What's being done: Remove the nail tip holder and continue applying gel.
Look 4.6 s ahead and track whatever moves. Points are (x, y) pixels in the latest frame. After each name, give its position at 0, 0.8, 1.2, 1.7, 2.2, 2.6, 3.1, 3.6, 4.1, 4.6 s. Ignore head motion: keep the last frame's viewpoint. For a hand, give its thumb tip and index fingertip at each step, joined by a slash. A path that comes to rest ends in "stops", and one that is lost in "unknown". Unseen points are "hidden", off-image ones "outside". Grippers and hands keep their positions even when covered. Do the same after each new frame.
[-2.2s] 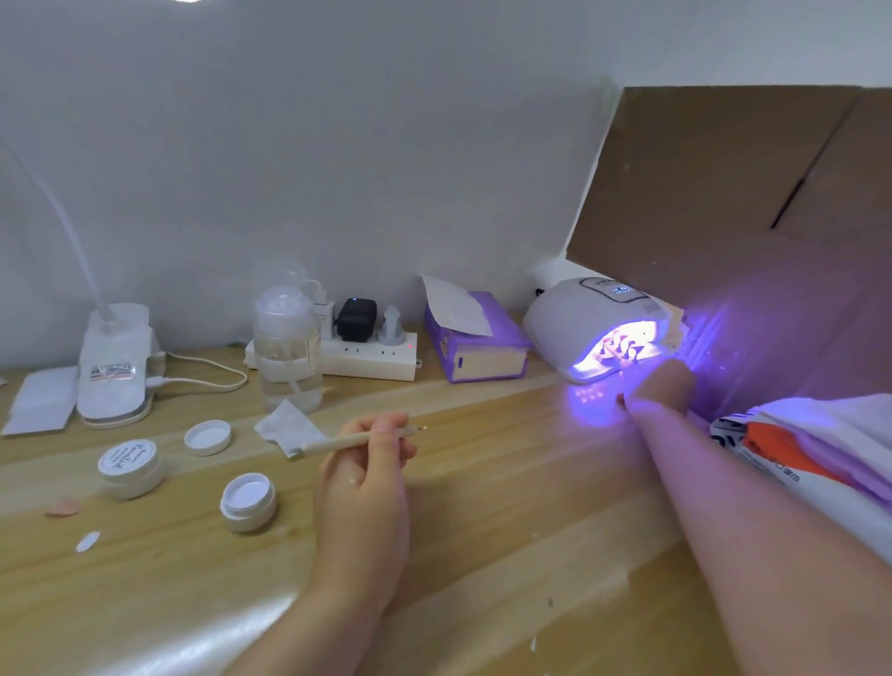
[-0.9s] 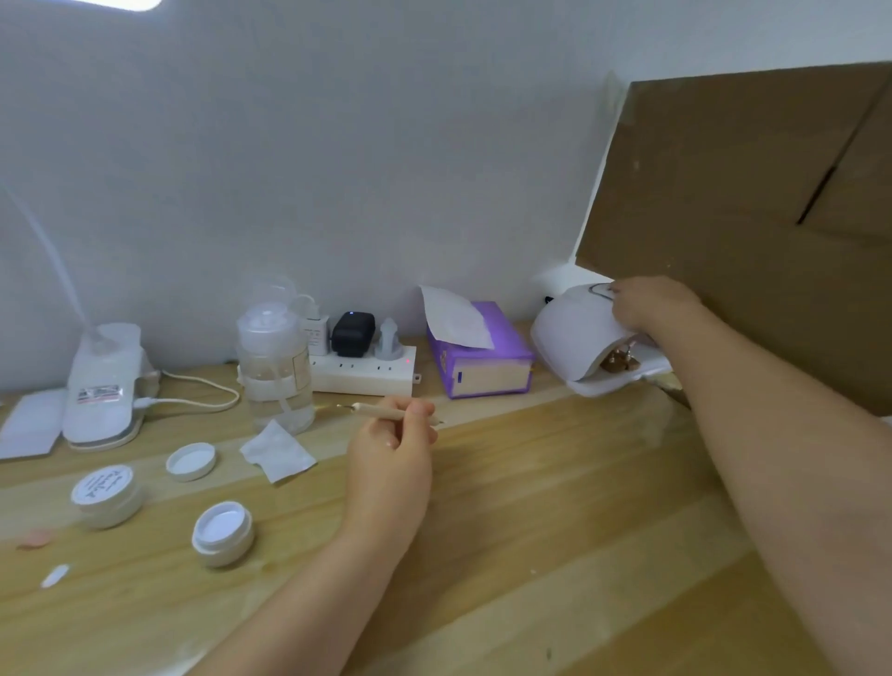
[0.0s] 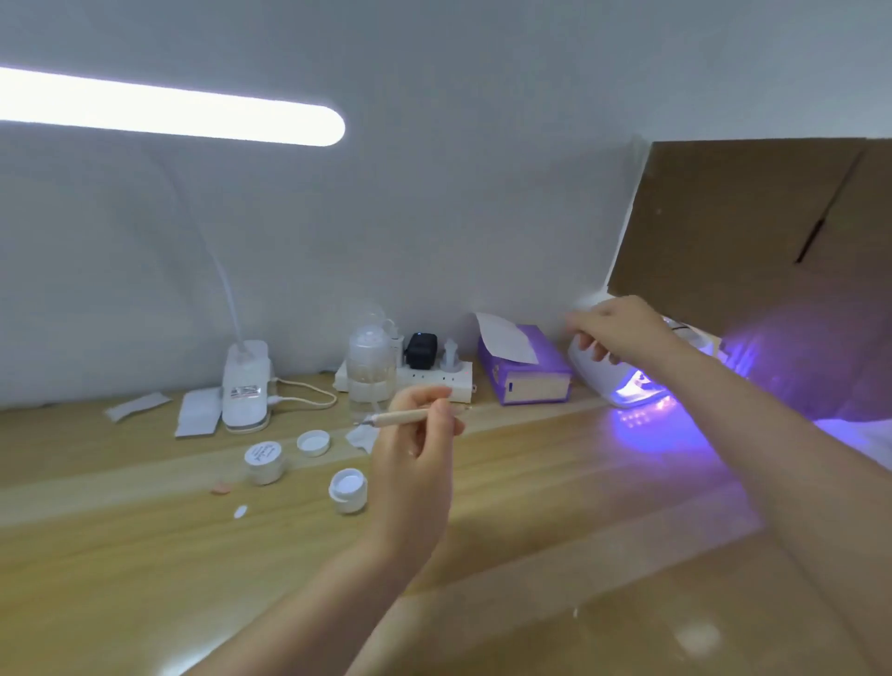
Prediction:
white dotting pen: (408, 417) (66, 511) (127, 481) (130, 505) (202, 471) (273, 493) (188, 532) (47, 540) outside outside
wooden nail tip holder: hidden outside outside outside outside (191, 598) (130, 645) stops
pink nail tip on metal stand: hidden outside outside outside outside (245, 556) stops
left hand: (443, 393)/(455, 395) (116, 484)/(119, 491) (133, 502)/(146, 489) outside outside (153, 615)/(167, 510) (162, 575)/(192, 503) (52, 525)/(122, 515) outside/(21, 526) outside/(23, 532)
right hand: (566, 322)/(575, 345) (133, 494)/(116, 500) (136, 478)/(162, 478) (102, 523)/(130, 537) (176, 486)/(193, 508) (248, 516)/(272, 519) (179, 559)/(187, 560) (210, 460)/(272, 483) (342, 494)/(396, 452) (332, 494)/(368, 474)

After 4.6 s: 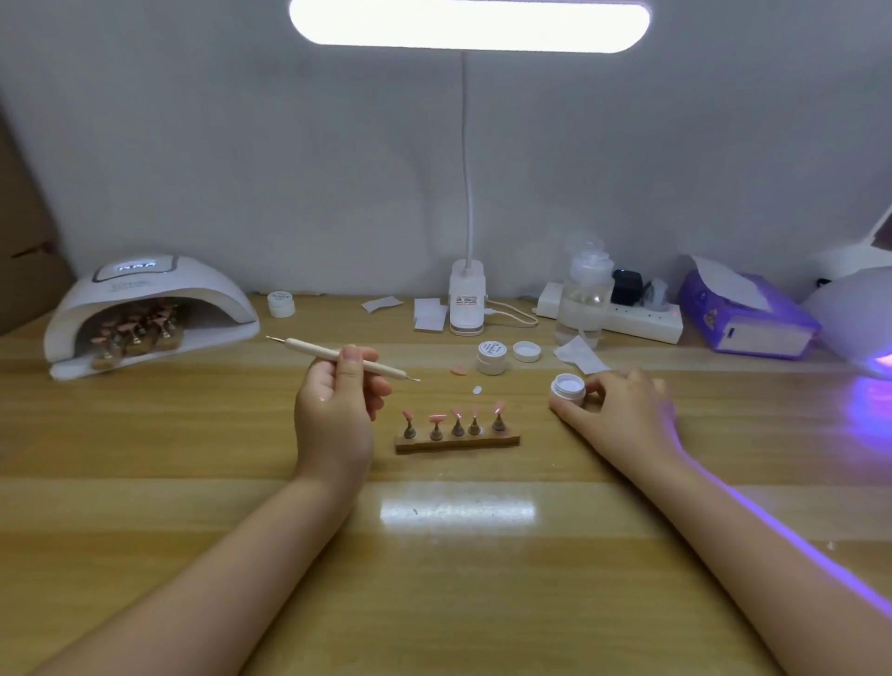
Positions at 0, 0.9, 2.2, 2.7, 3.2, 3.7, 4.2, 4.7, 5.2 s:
white dotting pen: (343, 358) (436, 363) (395, 336) (400, 343) (402, 357) (400, 360) (401, 352) (423, 342) (385, 333)
open white gel jar: (567, 390) (487, 414) (488, 412) (487, 410) (488, 407) stops
left hand: (342, 345)/(372, 357) (447, 363)/(468, 369) (398, 321)/(426, 337) (412, 332)/(439, 352) (407, 339)/(434, 362) (404, 345)/(433, 362) (411, 341)/(437, 349) (444, 330)/(460, 350) (386, 316)/(415, 322)
right hand: (552, 392)/(578, 385) (480, 439)/(503, 417) (476, 431)/(499, 412) stops

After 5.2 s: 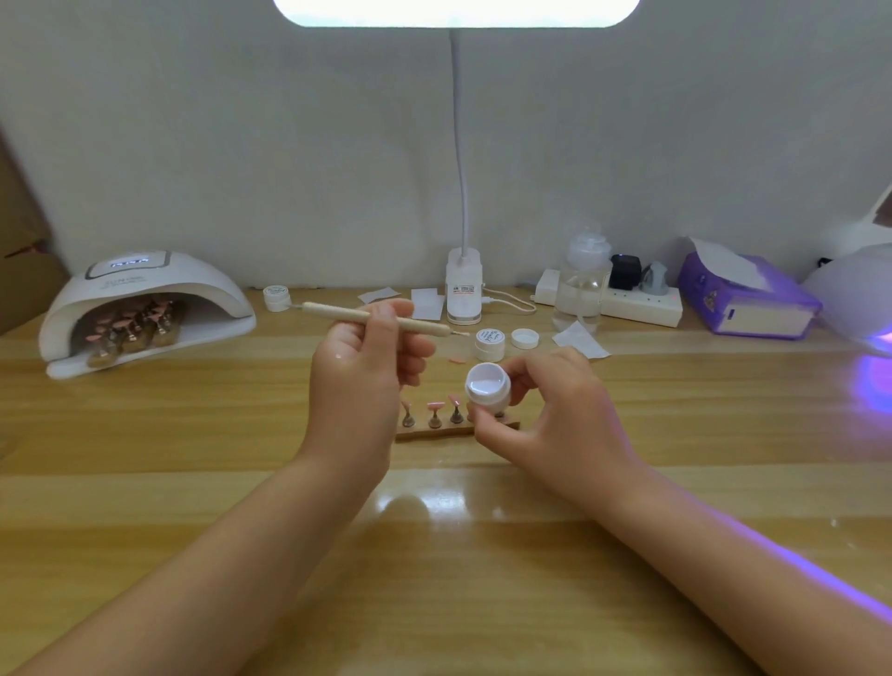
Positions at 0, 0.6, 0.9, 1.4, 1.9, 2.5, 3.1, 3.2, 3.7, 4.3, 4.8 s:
white dotting pen: (379, 319) (369, 333) (371, 349) (370, 359) (371, 361) (384, 365) (394, 384) (393, 383) (378, 353) (397, 384) (399, 388)
open white gel jar: (488, 386) (549, 375) stops
pink nail tip on metal stand: hidden (498, 403) (498, 403) (498, 403) (498, 403) (495, 405) (495, 405) (493, 405) (479, 406) (480, 398) (480, 396)
left hand: (379, 303)/(409, 308) (376, 318)/(400, 319) (373, 340)/(402, 342) (373, 349)/(401, 351) (376, 347)/(400, 363) (413, 352)/(416, 364) (409, 376)/(421, 387) (406, 376)/(417, 387) (410, 338)/(413, 353) (431, 360)/(450, 375) (436, 366)/(450, 379)
right hand: (473, 410)/(499, 391) (533, 378)/(562, 371) (539, 387)/(559, 381) (530, 380)/(551, 362) (489, 398)/(491, 408) (498, 408)/(491, 413) (495, 406)/(487, 408) (493, 406)/(488, 409) (475, 413)/(473, 418) (483, 409)/(470, 401) (484, 408)/(469, 400)

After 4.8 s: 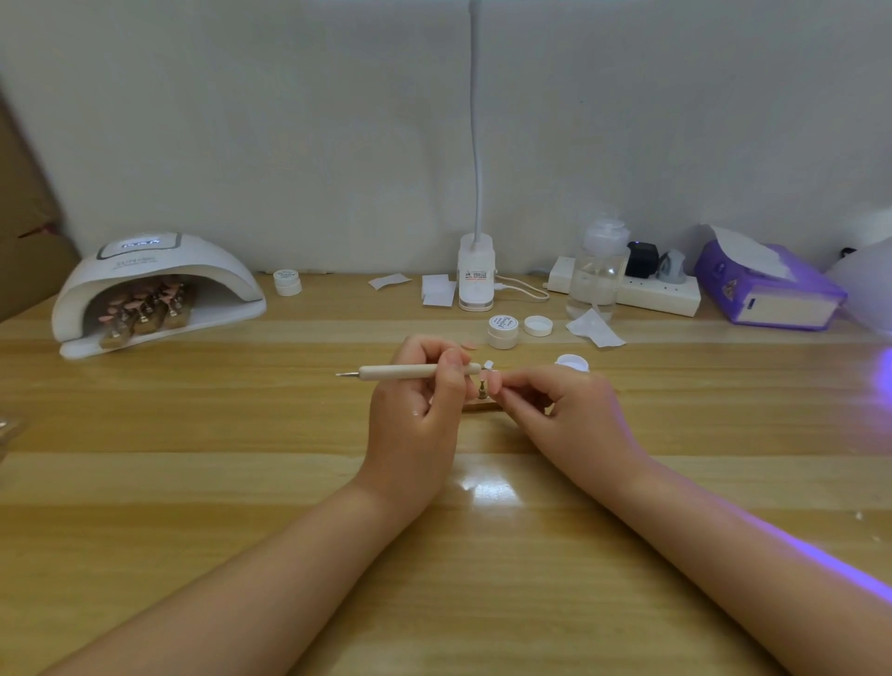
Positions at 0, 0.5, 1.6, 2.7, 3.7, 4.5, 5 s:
white dotting pen: (414, 371) (416, 372) (421, 372) (421, 372) (421, 372) (415, 370) (407, 347)
left hand: (452, 349)/(466, 363) (455, 351)/(466, 366) (461, 354)/(473, 367) (462, 353)/(474, 366) (460, 353)/(473, 367) (459, 344)/(469, 358) (451, 317)/(464, 329)

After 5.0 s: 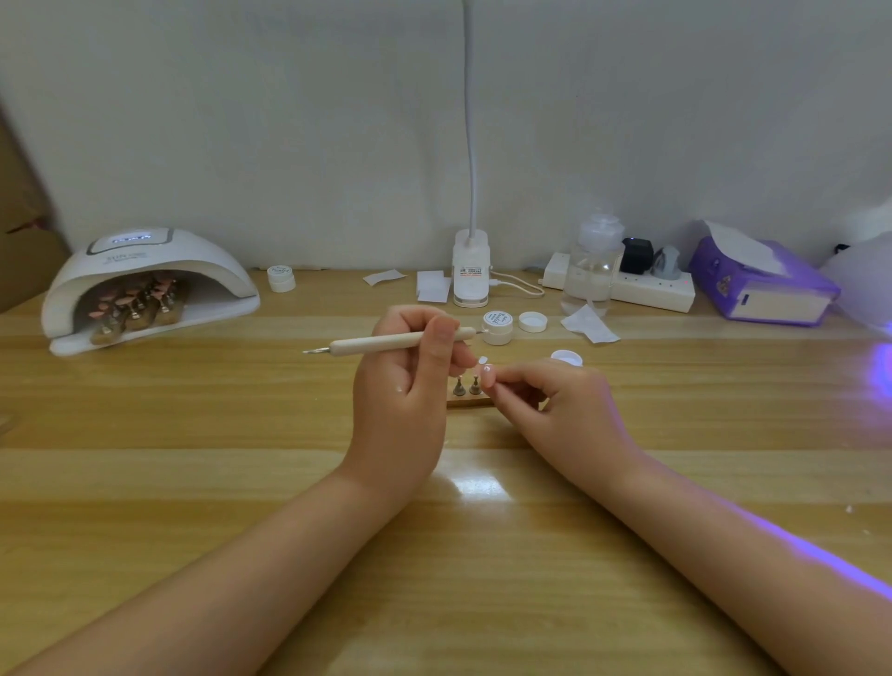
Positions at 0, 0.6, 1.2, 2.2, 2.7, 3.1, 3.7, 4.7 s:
white dotting pen: (399, 342) (391, 345) (413, 370) stops
left hand: (442, 312)/(455, 324) (431, 315)/(446, 332) (461, 349)/(467, 360) stops

